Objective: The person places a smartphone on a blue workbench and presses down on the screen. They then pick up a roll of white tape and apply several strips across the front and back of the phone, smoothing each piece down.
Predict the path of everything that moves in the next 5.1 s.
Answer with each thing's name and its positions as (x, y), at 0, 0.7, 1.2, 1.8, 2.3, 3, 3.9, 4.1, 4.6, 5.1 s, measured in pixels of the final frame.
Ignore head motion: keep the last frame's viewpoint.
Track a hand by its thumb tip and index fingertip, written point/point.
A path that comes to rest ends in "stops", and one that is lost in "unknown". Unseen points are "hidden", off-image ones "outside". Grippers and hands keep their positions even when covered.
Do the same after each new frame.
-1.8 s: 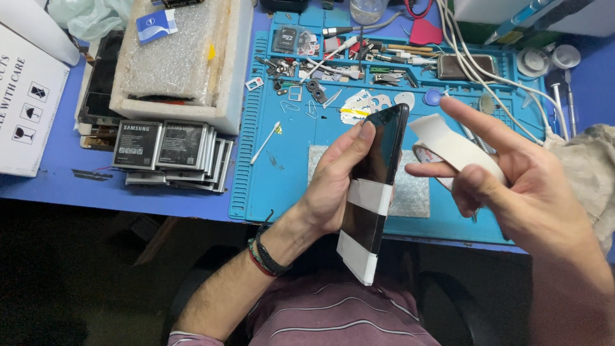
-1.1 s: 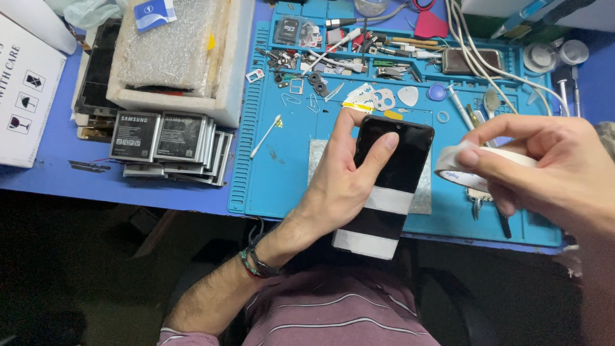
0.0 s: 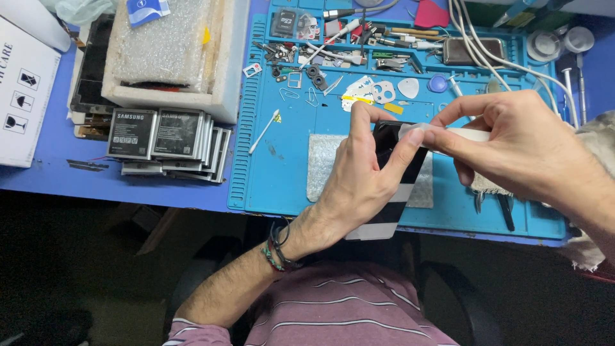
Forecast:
black smartphone with white tape bands: (394, 183) (395, 182) (403, 200) (404, 222) (403, 205) (401, 207) (411, 140) (411, 144) (406, 165) (413, 178)
roll of white masking tape: (476, 146) (482, 145) (537, 162) (524, 165) (541, 163) (536, 169) (501, 152) (500, 162) (520, 137) (511, 132)
left hand: (419, 136)/(390, 126) (413, 131)/(385, 125) (417, 131)/(393, 124) (407, 123)/(408, 134) (421, 123)/(413, 135) (425, 130)/(415, 124) (442, 171)/(434, 87) (440, 173)/(428, 87) (429, 177)/(435, 92) (422, 152)/(440, 88)
right hand: (412, 131)/(426, 151) (436, 135)/(443, 142) (479, 149)/(469, 148) (490, 148)/(472, 151) (484, 160)/(464, 168) (495, 168)/(469, 163) (460, 154)/(437, 156) (451, 157)/(438, 166) (458, 167)/(438, 157) (442, 134)/(454, 133)

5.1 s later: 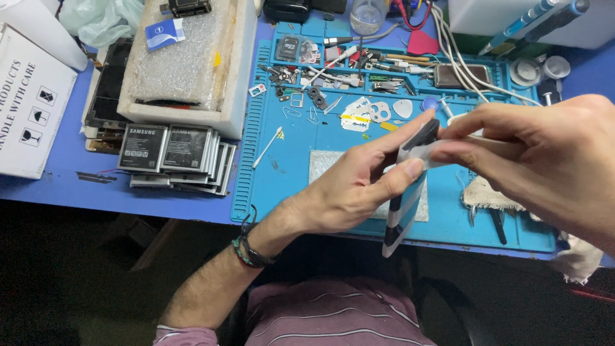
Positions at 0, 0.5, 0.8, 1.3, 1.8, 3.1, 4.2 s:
black smartphone with white tape bands: (408, 190) (397, 177) (407, 176) (411, 173) (410, 204) (394, 198) (387, 193)
roll of white masking tape: (495, 149) (479, 141) (501, 141) (509, 136) (514, 152) (501, 161) (484, 152)
left hand: (416, 166)/(432, 110) (397, 153)/(412, 112) (408, 148)/(426, 127) (406, 132)/(419, 127) (394, 135)/(404, 158) (407, 146)/(403, 142) (432, 155)/(417, 155)
right hand: (434, 150)/(445, 150) (434, 161)/(440, 159) (449, 157)/(455, 144) (465, 146)/(472, 142) (469, 156)/(467, 164) (454, 165)/(455, 170) (447, 154)/(450, 166)

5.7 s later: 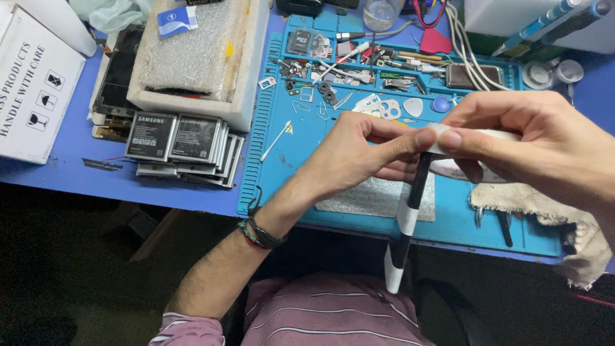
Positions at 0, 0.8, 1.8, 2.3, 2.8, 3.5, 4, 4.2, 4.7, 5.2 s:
black smartphone with white tape bands: (410, 207) (400, 179) (406, 205) (406, 200) (405, 184) (395, 175) (369, 181) (371, 185) (365, 164) (376, 107)
roll of white masking tape: (480, 156) (464, 174) (478, 123) (478, 124) (478, 124) (479, 150) (551, 133) (561, 140) stops
left hand: (431, 139)/(444, 140) (418, 197)/(424, 121) (391, 166)/(429, 124) (386, 156)/(428, 124) (417, 132)/(425, 114) (433, 158)/(427, 150) (376, 113)/(367, 121) (395, 127)/(372, 137) (388, 80)/(363, 98) (401, 30)/(380, 51)
right hand: (438, 138)/(442, 157) (444, 191)/(429, 188) (436, 129)/(445, 135) (432, 133)/(441, 138) (429, 129)/(437, 123) (453, 122)/(452, 135) (535, 126)/(598, 77) (498, 121)/(520, 96) (394, 87)/(398, 88) (435, 39)/(410, 50)

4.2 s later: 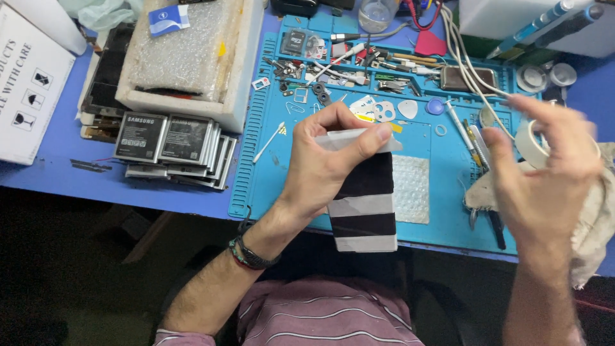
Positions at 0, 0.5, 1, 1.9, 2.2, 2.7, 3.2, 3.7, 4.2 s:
black smartphone with white tape bands: (362, 190) (356, 169) (368, 111) (365, 142) (386, 128) (388, 113) (389, 100) (388, 92) (378, 86)
left hand: (386, 131)/(363, 141) (379, 85)/(354, 102) (393, 34)/(372, 55) (379, 58)/(369, 73) (376, 42)/(371, 69) (406, 70)/(401, 63) (362, 34)/(362, 23) (377, 44)/(385, 51) (398, 81)/(418, 59)
right hand: (490, 125)/(512, 101) (386, 91)/(390, 92) (427, 43)/(402, 54) (389, 85)/(391, 91) (417, 61)/(421, 74) (439, 49)/(439, 68) (450, 42)/(448, 62) (428, 53)/(430, 70) (436, 58)/(420, 69)

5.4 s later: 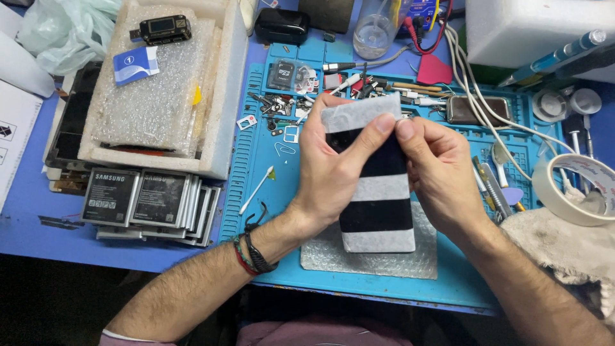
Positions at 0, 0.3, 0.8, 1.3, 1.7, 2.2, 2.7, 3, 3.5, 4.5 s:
black smartphone with white tape bands: (372, 176) (360, 162) (344, 146) (367, 174) (377, 188) (379, 194) (382, 194) (345, 148) (349, 151) (359, 165)
left hand: (386, 121)/(359, 115) (367, 102)/(340, 105) (341, 81)/(316, 87) (382, 117)/(351, 110) (401, 134)/(369, 126) (406, 143)/(372, 135) (403, 138)/(371, 131) (344, 81)/(318, 88) (350, 88)/(324, 90) (375, 110)/(340, 101)
right hand: (403, 125)/(406, 158) (388, 141)/(398, 161) (380, 151)/(372, 133) (402, 133)/(414, 161) (424, 119)/(393, 143) (433, 118)/(432, 177) (425, 123)/(430, 178) (380, 153)/(374, 133) (387, 153)/(382, 137) (397, 141)/(395, 161)

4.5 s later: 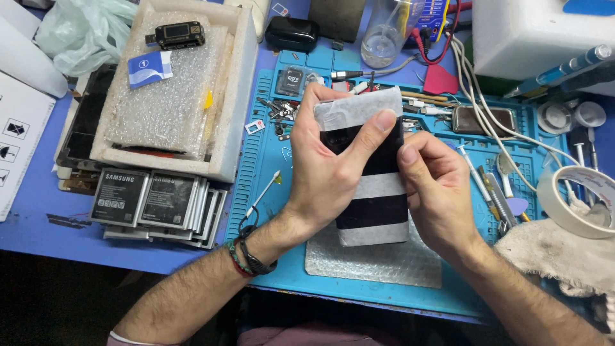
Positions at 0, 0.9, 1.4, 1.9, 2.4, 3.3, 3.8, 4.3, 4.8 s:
black smartphone with white tape bands: (368, 171) (385, 204) (388, 207) (380, 193) (384, 197) (366, 168) (365, 169) (376, 177) (372, 173)
left hand: (386, 118)/(351, 108) (412, 152)/(382, 144) (414, 154)/(382, 148) (406, 137)/(372, 128) (410, 143)/(380, 132) (380, 112)/(349, 102) (376, 110)/(344, 112) (388, 125)/(355, 119) (389, 123)/(351, 115)
right hand: (406, 149)/(403, 168) (430, 122)/(440, 180) (434, 123)/(432, 182) (430, 125)/(424, 177) (434, 132)/(430, 176) (400, 152)/(394, 148) (405, 159)/(398, 150) (438, 156)/(414, 163) (415, 159)/(415, 175)

